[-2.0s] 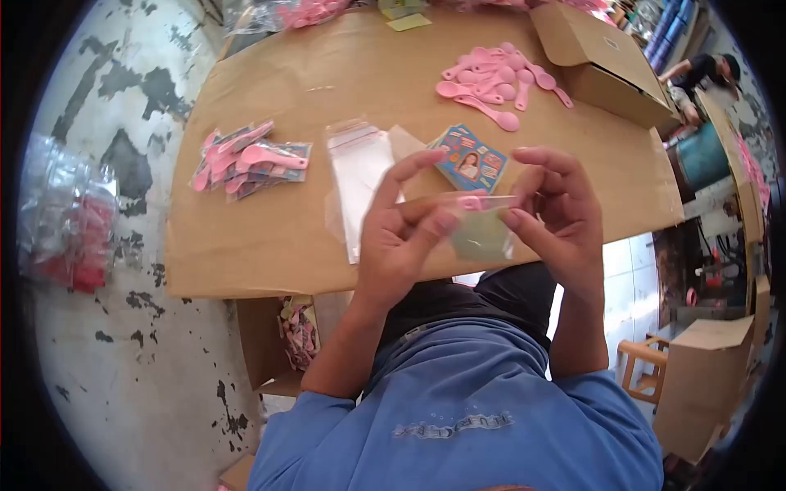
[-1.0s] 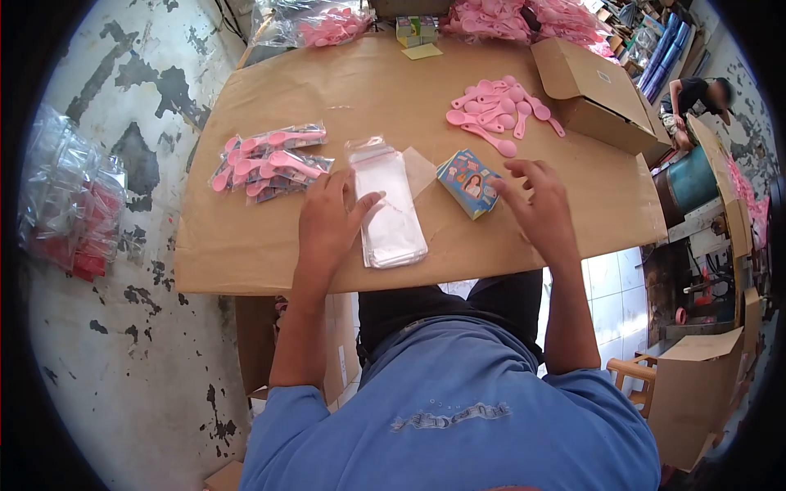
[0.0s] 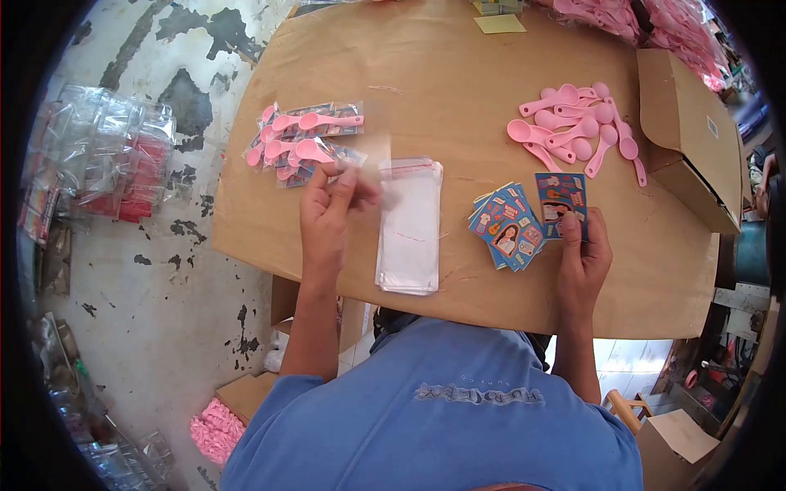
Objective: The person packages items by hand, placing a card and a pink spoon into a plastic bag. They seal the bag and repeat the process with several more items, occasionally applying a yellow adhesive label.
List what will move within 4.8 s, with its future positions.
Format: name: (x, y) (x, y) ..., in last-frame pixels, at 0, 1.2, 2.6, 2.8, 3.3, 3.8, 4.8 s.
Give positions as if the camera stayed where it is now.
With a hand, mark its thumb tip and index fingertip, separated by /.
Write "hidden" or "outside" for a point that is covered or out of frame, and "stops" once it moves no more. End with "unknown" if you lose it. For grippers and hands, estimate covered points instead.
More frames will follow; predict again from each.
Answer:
clear plastic bag: (366, 160) (494, 169) (433, 207) (394, 191) (392, 214) (376, 185) (449, 222)
blue illustrated card: (561, 205) (529, 202) (425, 199) (374, 181) (377, 203) (356, 178) (431, 200)
pink plastic spoon: (612, 110) (612, 110) (612, 110) (612, 110) (605, 103) (510, 238) (436, 188)
left hand: (354, 177)/(356, 166) (495, 176)/(497, 150) (401, 153)/(423, 130) (350, 146)/(372, 122) (357, 177)/(381, 155) (305, 162)/(340, 132) (416, 157)/(455, 149)
right hand: (568, 215)/(561, 213) (563, 221)/(563, 208) (523, 250)/(530, 241) (626, 164)/(627, 147) (613, 121)/(613, 94) (554, 242)/(562, 238) (528, 291)/(535, 259)

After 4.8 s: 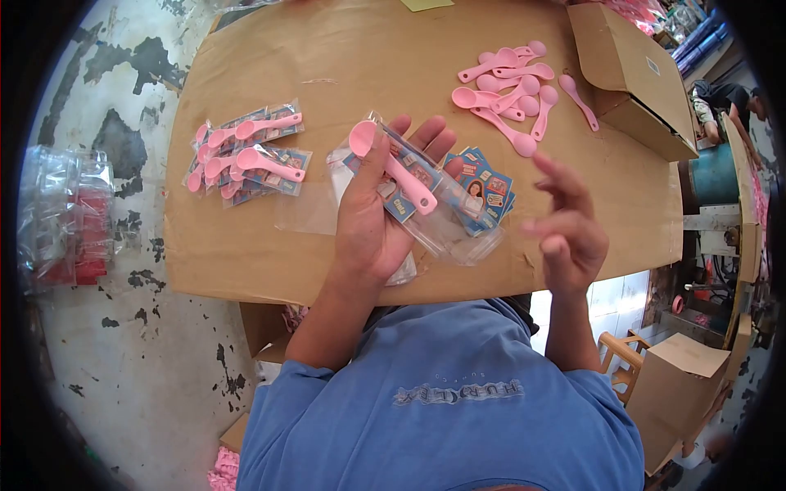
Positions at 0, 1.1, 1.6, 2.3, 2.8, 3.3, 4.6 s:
clear plastic bag: (418, 196) (469, 211) (474, 231) (483, 241) (479, 247) (480, 245) (475, 234)
blue illustrated card: (393, 178) (464, 228) (469, 247) (470, 257) (470, 263) (472, 260) (475, 238)
pink plastic spoon: (393, 167) (482, 194) (482, 215) (487, 237) (489, 237) (490, 240) (473, 206)
left hand: (371, 134)/(409, 120) (498, 197)/(488, 141) (491, 217)/(485, 153) (495, 244)/(503, 193) (504, 242)/(504, 175) (498, 248)/(504, 177) (455, 212)/(465, 199)
right hand: (520, 247)/(520, 212) (541, 186)/(558, 157) (514, 175)/(512, 142) (537, 175)/(531, 158) (539, 193)/(549, 181) (533, 184)/(545, 171) (519, 211)/(510, 210)

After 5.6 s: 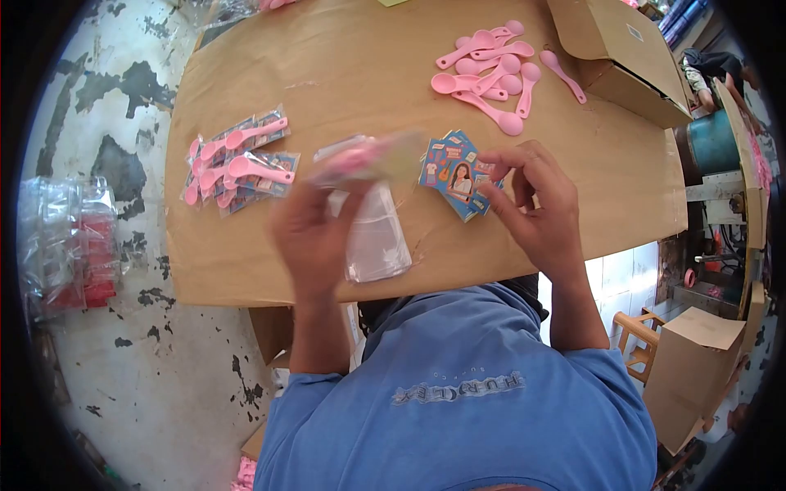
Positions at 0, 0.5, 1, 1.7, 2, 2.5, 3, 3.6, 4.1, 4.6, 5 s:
clear plastic bag: (366, 160) (255, 132) stops
blue illustrated card: (375, 160) (259, 133) stops
pink plastic spoon: (350, 160) (251, 131) stops
clear plastic bag: (301, 207) (301, 207) (302, 210) (309, 232) (367, 245) (420, 234) (495, 235) (491, 246) (478, 232) (396, 225) (360, 239)
blue illustrated card: (458, 176) (458, 176) (470, 175) (511, 182) (472, 235) (469, 245) (486, 220) (490, 244) (468, 218) (376, 206) (338, 220)
left hand: (364, 186)/(353, 151) (295, 210)/(281, 180) (300, 208)/(294, 200) (305, 235)/(300, 209) (347, 236)/(348, 204) (414, 235)/(412, 203) (486, 238)/(486, 200) (479, 221)/(470, 143) (487, 225)/(500, 175) (358, 182)/(375, 154) (295, 211)/(319, 180)
right hand: (484, 190)/(487, 158) (478, 183)/(489, 150) (493, 176)/(504, 174) (535, 204)/(534, 190) (500, 256)/(499, 240) (492, 271)/(491, 258) (523, 244)/(519, 225) (505, 253)/(505, 235) (493, 241)/(517, 241) (577, 128)/(582, 115) (582, 100)/(582, 94)

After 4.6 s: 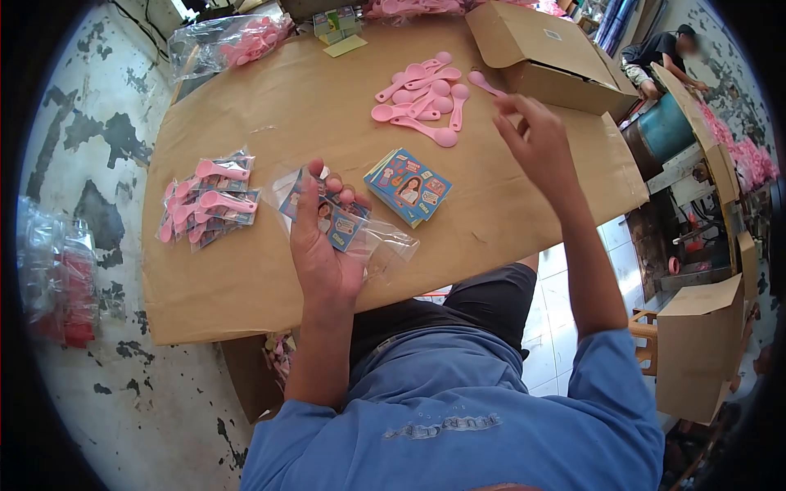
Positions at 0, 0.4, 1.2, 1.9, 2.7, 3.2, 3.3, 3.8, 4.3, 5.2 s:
clear plastic bag: (340, 221) (314, 235) (386, 211) (379, 212) (466, 201) (423, 227) (427, 236) (439, 246) (433, 250) (436, 238)
blue illustrated card: (324, 212) (290, 231) (372, 200) (371, 202) (459, 204) (430, 239) (440, 245) (446, 261) (430, 264) (437, 242)
pink plastic spoon: (488, 86) (488, 91) (379, 203) (364, 194) (476, 186) hidden hidden hidden hidden hidden
left hand: (304, 183)/(318, 162) (252, 213)/(273, 189) (328, 175)/(361, 155) (351, 174)/(379, 156) (378, 180)/(406, 165) (438, 210)/(420, 164) (451, 218)/(422, 165) (453, 250)/(437, 185) (433, 250)/(408, 189) (443, 223)/(436, 190)
right hand: (498, 118)/(501, 107) (507, 102)/(506, 97) (429, 232)/(432, 209) (413, 247)/(413, 224) (462, 215)/(464, 185) (474, 203)/(488, 171) (475, 203)/(483, 179) (469, 199)/(480, 184) (511, 164)/(513, 146) (559, 170)/(564, 151)

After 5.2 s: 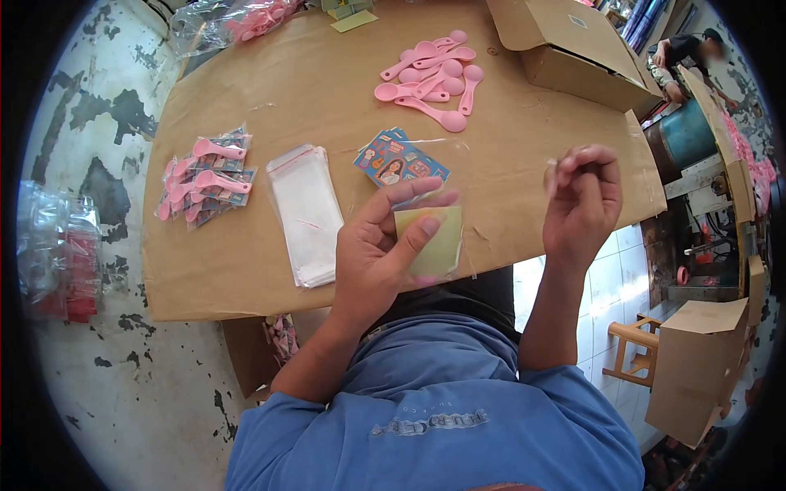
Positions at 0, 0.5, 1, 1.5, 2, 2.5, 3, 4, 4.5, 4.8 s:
clear plastic bag: (430, 233) (445, 222) (447, 242) (442, 219) (186, 168) (191, 146) stops
blue illustrated card: (429, 241) (454, 216) (446, 236) (418, 218) (180, 173) hidden hidden hidden hidden hidden
blue illustrated card: (399, 166) (399, 166) (399, 166) (399, 166) (399, 166) (400, 163) (455, 120) (520, 152) (511, 157) (511, 157)
left hand: (435, 221)/(432, 181) (425, 203)/(427, 177) (402, 223)/(408, 213) (408, 234)/(407, 187) (221, 177)/(204, 158) (286, 215)/(275, 218) (262, 210)/(233, 192) (294, 177)/(290, 144) (295, 177)/(287, 156) (294, 190)/(293, 177)
right hand: (575, 169)/(582, 149) (482, 189)/(473, 173) (478, 198)/(469, 202) (439, 205)/(451, 147) (462, 181)/(467, 164) (413, 170)/(436, 167) (472, 137)/(471, 131) (538, 156)/(543, 143) (531, 160)/(534, 146) (531, 162)/(534, 148)

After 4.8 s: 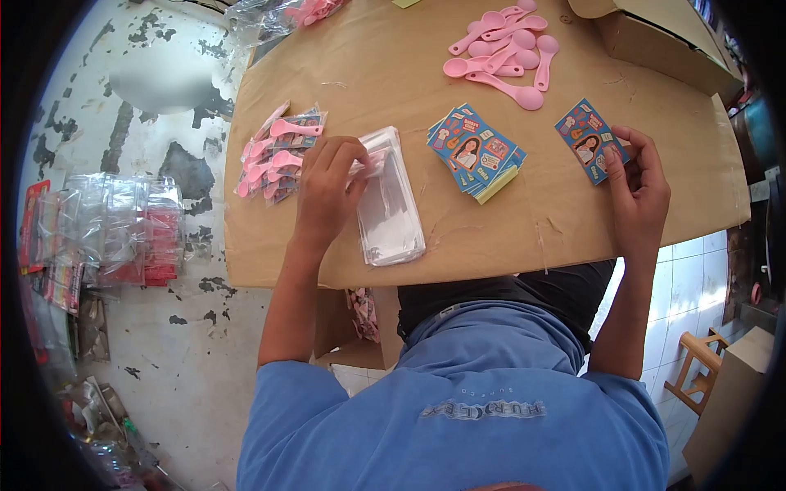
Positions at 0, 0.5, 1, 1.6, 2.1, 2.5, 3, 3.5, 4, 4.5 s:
left hand: (363, 171)/(360, 159) (366, 177)/(364, 168) (362, 173)/(366, 147) (323, 171)/(323, 155) (336, 169)/(343, 150) (360, 157)/(368, 135) (377, 165)/(370, 121) (384, 167)/(366, 139) stops

